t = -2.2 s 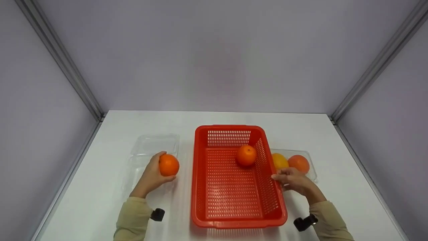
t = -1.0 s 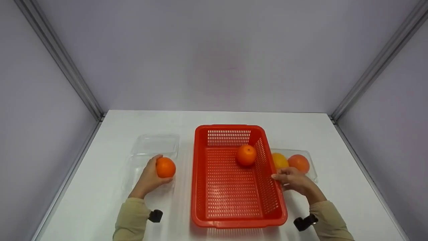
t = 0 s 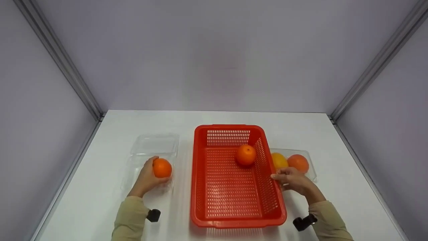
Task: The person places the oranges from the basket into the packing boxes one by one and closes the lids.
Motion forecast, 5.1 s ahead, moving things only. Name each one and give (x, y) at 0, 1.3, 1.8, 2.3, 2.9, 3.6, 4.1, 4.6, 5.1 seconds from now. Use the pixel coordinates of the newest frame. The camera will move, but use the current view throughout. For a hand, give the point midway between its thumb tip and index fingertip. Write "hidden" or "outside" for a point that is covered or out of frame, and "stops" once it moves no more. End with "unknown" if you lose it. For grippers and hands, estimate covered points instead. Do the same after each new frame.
left hand: (165, 166) (165, 169) (164, 166) (162, 163) (163, 162) (166, 162) (170, 159) (175, 158) (179, 159)

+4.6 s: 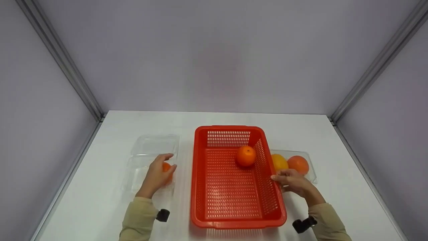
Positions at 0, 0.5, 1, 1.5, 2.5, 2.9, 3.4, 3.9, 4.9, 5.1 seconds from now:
left hand: (176, 159) (179, 160) (184, 159) (188, 157) (198, 153) (202, 153) (207, 152) (212, 150) (220, 150) (221, 151)

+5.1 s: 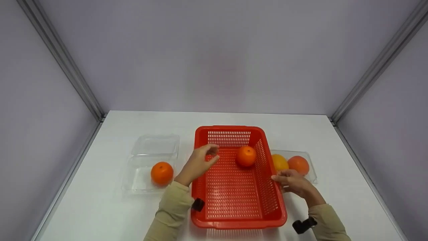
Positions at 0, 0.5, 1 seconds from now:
left hand: (221, 151) (227, 153) (230, 155)

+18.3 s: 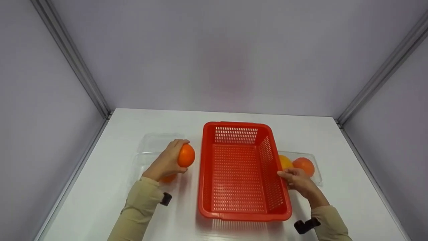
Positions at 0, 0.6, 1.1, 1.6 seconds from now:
orange: (185, 155) (180, 156) (176, 156) (169, 156)
left hand: (190, 154) (184, 154) (181, 154) (174, 154)

